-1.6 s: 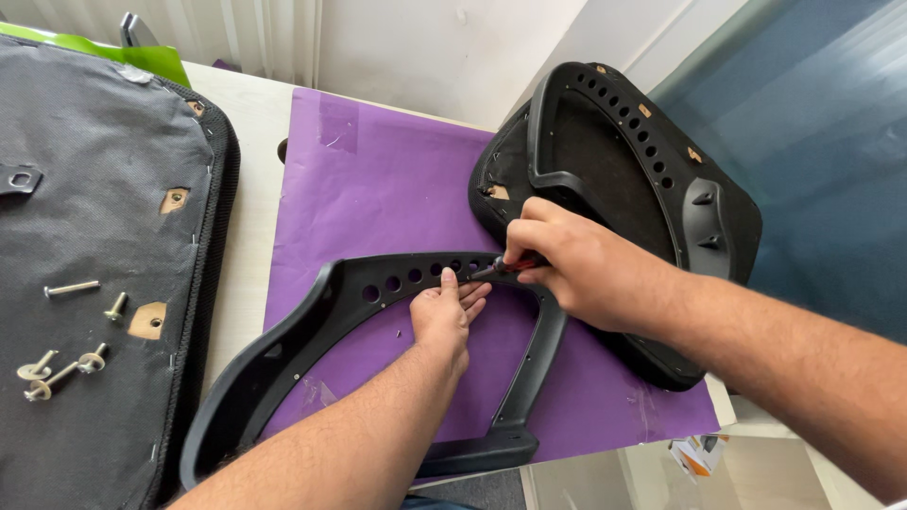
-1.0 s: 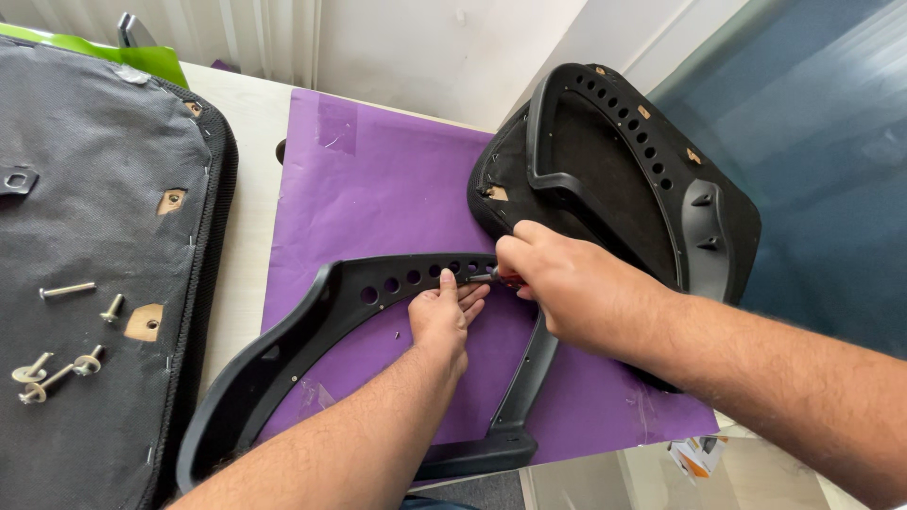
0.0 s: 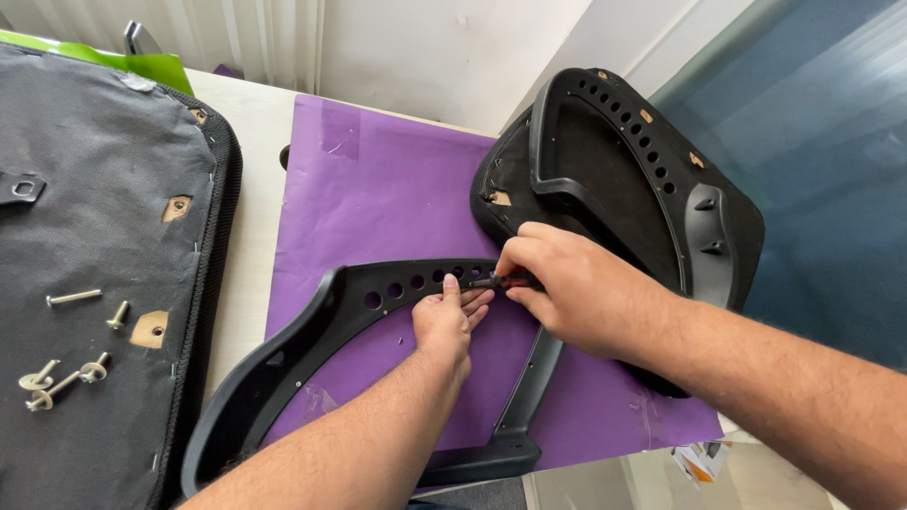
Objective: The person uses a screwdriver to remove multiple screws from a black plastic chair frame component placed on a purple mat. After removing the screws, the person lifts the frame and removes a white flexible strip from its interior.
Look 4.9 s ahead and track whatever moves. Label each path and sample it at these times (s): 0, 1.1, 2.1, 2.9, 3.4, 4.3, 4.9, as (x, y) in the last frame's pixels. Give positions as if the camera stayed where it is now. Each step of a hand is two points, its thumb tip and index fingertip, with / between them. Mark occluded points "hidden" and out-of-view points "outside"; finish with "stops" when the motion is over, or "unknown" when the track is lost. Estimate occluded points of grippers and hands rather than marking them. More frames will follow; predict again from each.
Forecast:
red and black screwdriver: (505, 282) (524, 276) (529, 286) (569, 324) (575, 386) (568, 405) (516, 369)
small screw: hidden hidden (473, 286) (479, 308) hidden hidden hidden
left hand: (448, 276)/(473, 287) (450, 276)/(476, 288) (449, 277)/(475, 289) (463, 284)/(478, 312) (440, 346)/(433, 354) (369, 299)/(350, 293) (351, 298)/(363, 312)
right hand: (510, 298)/(510, 278) (520, 292)/(512, 277) (529, 292)/(537, 280) (591, 351)/(578, 328) (595, 420)/(585, 392) (584, 429)/(579, 408) (531, 393)/(527, 370)

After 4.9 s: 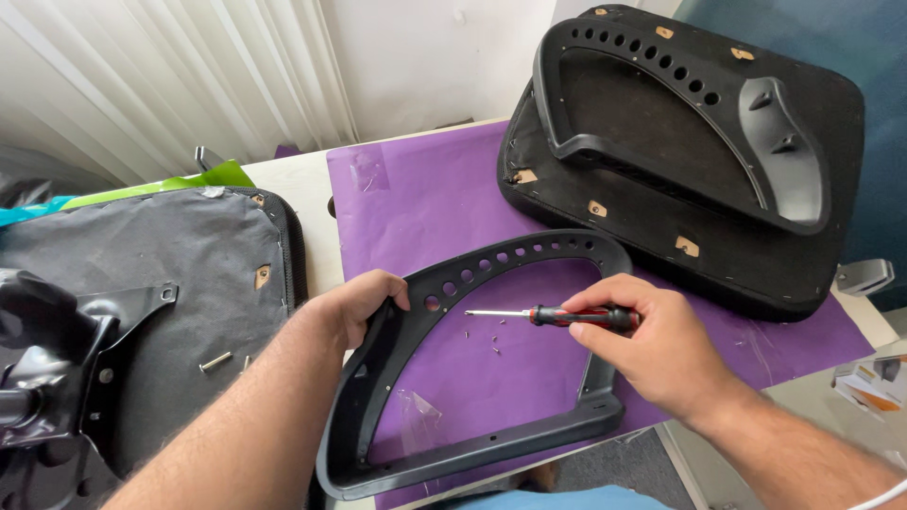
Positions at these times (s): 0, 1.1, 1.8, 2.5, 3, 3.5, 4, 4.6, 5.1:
red and black screwdriver: (556, 316) (481, 304) (473, 304) (431, 292) (426, 286) (428, 297) (438, 295) (429, 293) (408, 308)
right hand: (574, 332)/(567, 313) (475, 310)/(481, 301) (475, 307)/(484, 299) (433, 278)/(459, 287) (410, 298)/(434, 281) (426, 322)/(423, 296) (441, 260)/(478, 303) (439, 307)/(447, 288) (407, 296)/(462, 309)

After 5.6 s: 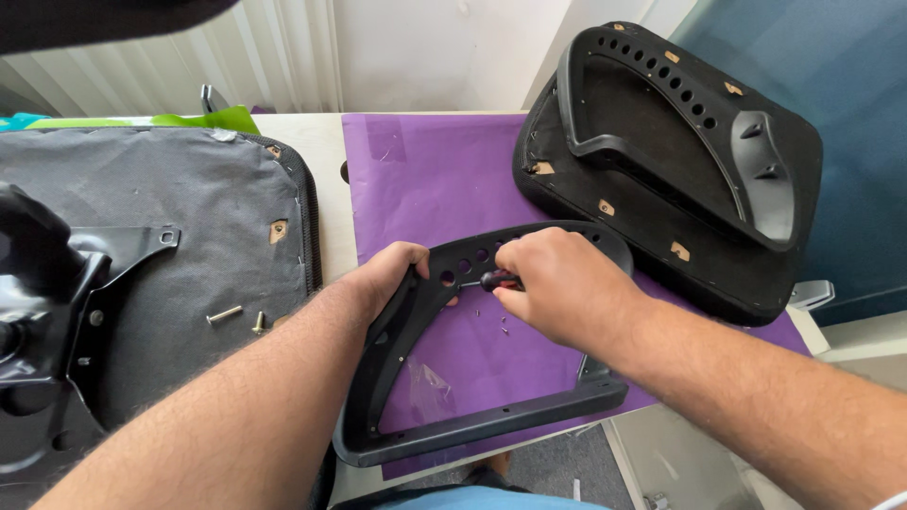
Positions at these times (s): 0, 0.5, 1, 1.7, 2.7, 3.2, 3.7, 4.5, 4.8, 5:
red and black screwdriver: (496, 280) (475, 278) (506, 264) (507, 271) (500, 264) (490, 269) (492, 266) (497, 279) (508, 287) (501, 281)
right hand: (497, 296)/(513, 284) (484, 258)/(517, 269) (485, 270)/(519, 264) (512, 272)/(517, 249) (517, 249)/(546, 245) (494, 250)/(530, 259) (499, 258)/(523, 251) (487, 293)/(495, 276) (489, 289)/(522, 302) (498, 291)/(504, 277)

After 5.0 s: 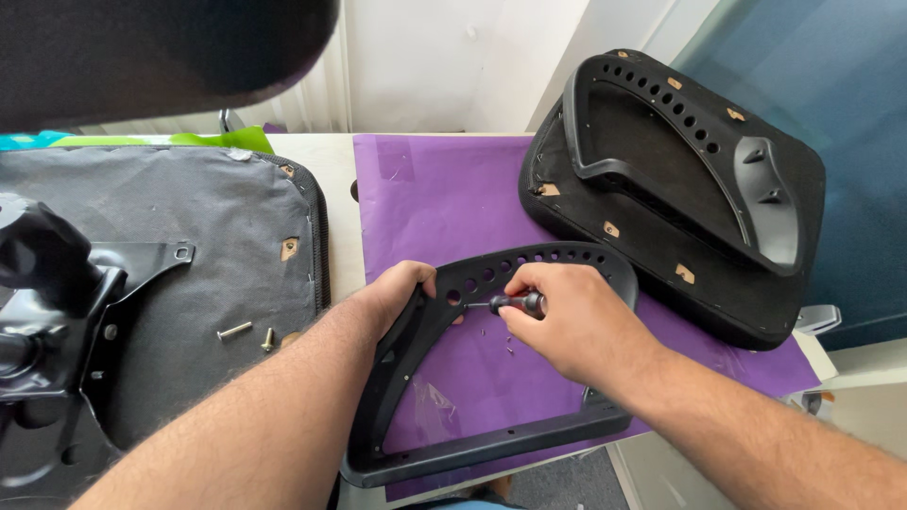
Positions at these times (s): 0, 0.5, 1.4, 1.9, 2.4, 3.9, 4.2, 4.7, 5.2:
red and black screwdriver: (509, 303) (511, 303) (516, 316) (550, 322) (559, 339) (620, 354) (638, 366) (650, 385) (561, 371)
black plastic armrest frame: (438, 305) (438, 304) (437, 305) (440, 305) (440, 309) (491, 288) (491, 288) (491, 288) (448, 317)
small screw: (465, 305) (465, 305) (464, 309) (487, 310) (497, 323) (512, 321) hidden hidden hidden
left hand: (432, 290)/(456, 303) (433, 289)/(455, 304) (433, 289)/(456, 303) (436, 291)/(459, 306) (434, 294)/(457, 308) (527, 314)/(517, 320) (534, 335)/(521, 330) (440, 287)/(414, 255) (429, 322)/(412, 346)
right hand: (505, 313)/(512, 299) (508, 300)/(526, 307) (530, 332)/(524, 315) (551, 330)/(562, 324) (566, 349)/(575, 338) (641, 375)/(631, 352) (663, 390)/(655, 367) (675, 409)/(664, 387) (574, 385)/(564, 370)

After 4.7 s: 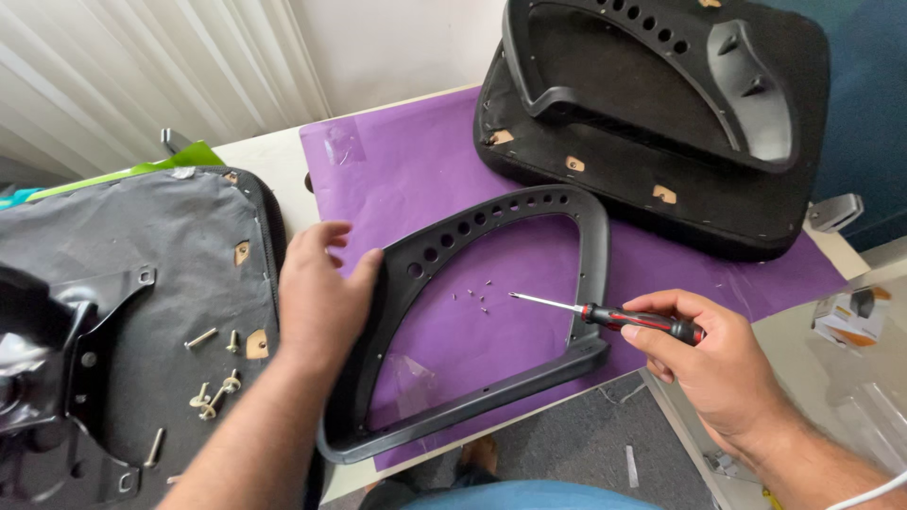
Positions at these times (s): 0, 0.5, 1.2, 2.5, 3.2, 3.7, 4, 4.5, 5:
red and black screwdriver: (607, 316) (495, 315) (446, 329) (396, 350) (378, 350) (369, 337) (364, 329) (353, 320) (340, 326)
black plastic armrest frame: (398, 278) (394, 281) (396, 276) (391, 274) (388, 272) (384, 253) (382, 252) (377, 253) (365, 249)
left hand: (375, 254)/(345, 226) (377, 290)/(376, 316) (375, 276)/(378, 306) (374, 272)/(378, 297) (372, 270)/(380, 300) (372, 270)/(372, 293) (370, 271)/(372, 295) (369, 267)/(363, 289) (369, 273)/(373, 294)
right hand: (631, 336)/(624, 316) (506, 327)/(502, 314) (453, 341)/(451, 322) (398, 364)/(402, 343) (379, 359)/(389, 341) (353, 331)/(399, 323) (376, 337)/(392, 328) (351, 318)/(374, 306) (340, 342)/(350, 312)

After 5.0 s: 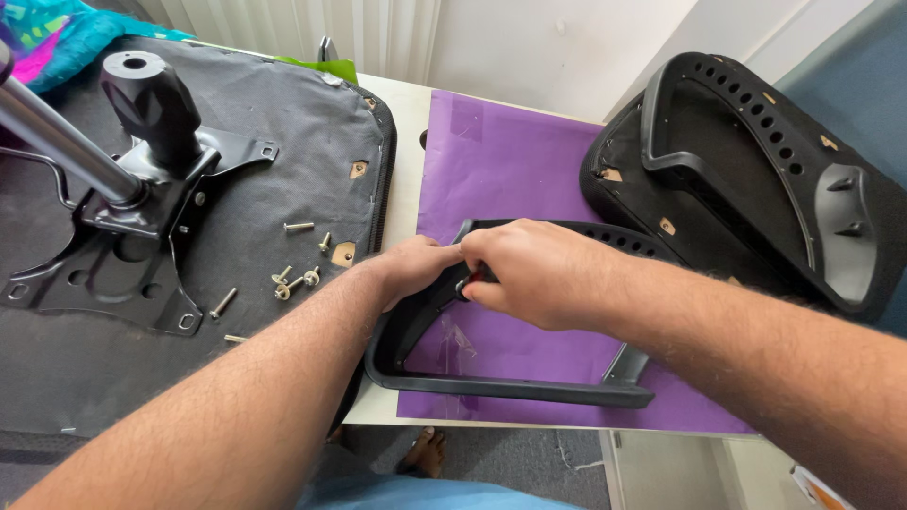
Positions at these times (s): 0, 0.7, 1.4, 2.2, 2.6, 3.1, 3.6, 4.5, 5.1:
black plastic armrest frame: (473, 229) (482, 247) (484, 227) (481, 232) (482, 239) (451, 278) (425, 276) stops
left hand: (472, 252)/(453, 272) (476, 247)/(454, 277) (468, 267)/(455, 274) (478, 241)/(449, 262) (476, 246)/(442, 260) (438, 264)/(459, 251) (459, 308)/(462, 272) (407, 290)/(410, 258) (403, 326)/(393, 296)
right hand: (469, 298)/(478, 277) (492, 275)/(488, 300) (437, 307)/(446, 288) (467, 262)/(479, 279) (468, 313)/(474, 299) (488, 312)/(471, 298) (473, 301)/(463, 264) (453, 299)/(490, 280) (466, 274)/(481, 258)

